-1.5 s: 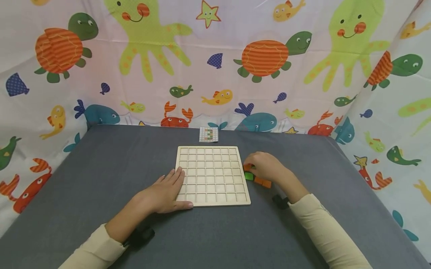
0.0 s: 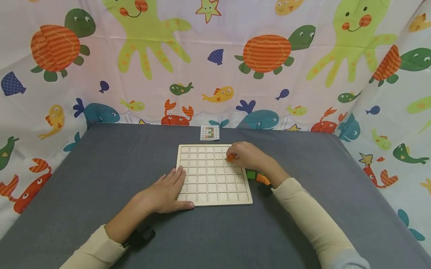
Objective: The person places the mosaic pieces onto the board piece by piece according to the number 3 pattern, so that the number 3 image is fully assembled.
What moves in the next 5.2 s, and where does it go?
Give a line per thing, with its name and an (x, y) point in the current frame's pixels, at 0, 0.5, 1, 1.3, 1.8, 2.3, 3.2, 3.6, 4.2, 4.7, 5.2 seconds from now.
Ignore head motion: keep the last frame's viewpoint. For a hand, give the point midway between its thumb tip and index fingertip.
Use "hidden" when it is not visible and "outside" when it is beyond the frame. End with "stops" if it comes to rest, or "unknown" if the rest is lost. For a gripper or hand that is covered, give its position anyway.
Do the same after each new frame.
orange square tile: (231, 157) (221, 156) (217, 156) (213, 155) (205, 155) (202, 154) stops
right hand: (230, 160) (222, 157) (217, 157) (213, 155) (206, 156) (203, 155) (204, 166) (215, 169) (262, 163) (258, 162) (259, 162)

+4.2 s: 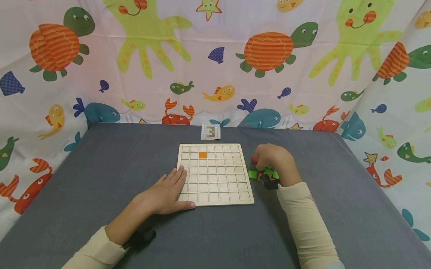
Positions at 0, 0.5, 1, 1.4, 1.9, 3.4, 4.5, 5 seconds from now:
green square tile: hidden hidden hidden (246, 159) (239, 156) (221, 154) (211, 154) (211, 155)
right hand: (264, 163) (259, 162) (260, 162) (251, 159) (242, 155) (222, 154) (211, 157) (226, 153)

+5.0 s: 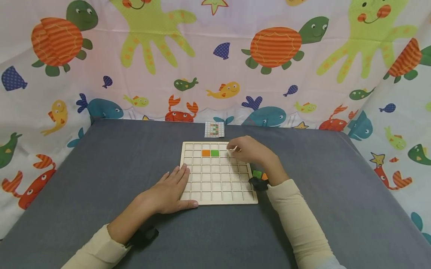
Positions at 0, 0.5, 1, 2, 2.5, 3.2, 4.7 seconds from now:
red quarter-circle tile: hidden hidden hidden (248, 150) (240, 151) (231, 153) (224, 153)
right hand: (230, 152) (256, 155) (260, 156) (247, 153) (240, 154) (231, 155) (226, 155)

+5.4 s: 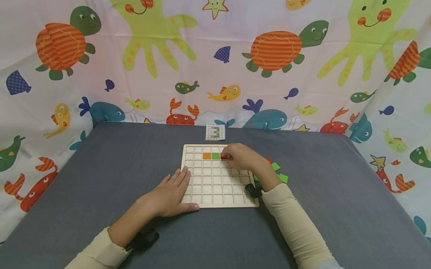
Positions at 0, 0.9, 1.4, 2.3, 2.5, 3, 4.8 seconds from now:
green square tile: (275, 167) (274, 165) (273, 165) (265, 164) (261, 164) (253, 163) (230, 163)
right hand: (227, 160) (271, 160) (274, 166) (266, 164) (262, 164) (253, 163) (230, 164)

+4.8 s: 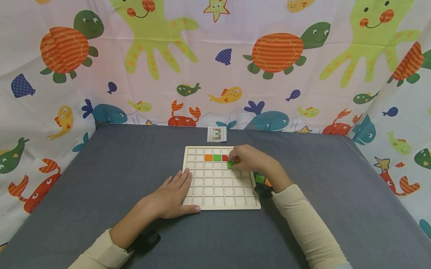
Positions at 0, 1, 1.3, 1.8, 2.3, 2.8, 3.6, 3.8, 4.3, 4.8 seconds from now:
orange square tile: (268, 182) (268, 182) (268, 182) (268, 182) (269, 183) (269, 179) (267, 175) (263, 173) (253, 170) (246, 171)
right hand: (232, 166) (227, 165) (228, 165) (251, 162) (266, 179) (269, 180) (266, 176) (261, 174) (252, 173) (246, 173)

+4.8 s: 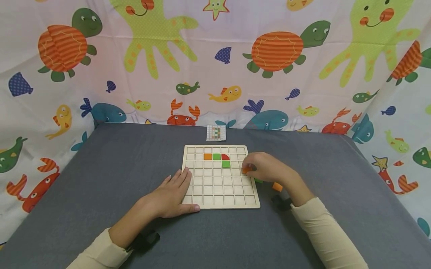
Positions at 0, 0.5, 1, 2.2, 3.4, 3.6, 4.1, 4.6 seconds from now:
orange square tile: (246, 170) (244, 170) (236, 171) (227, 171) stops
green square tile: (259, 181) hidden hidden hidden (256, 176) (256, 176) (257, 174) (252, 170)
right hand: (245, 172) (242, 172) (236, 173) (227, 174) (263, 175) (262, 175) (261, 174) (252, 172)

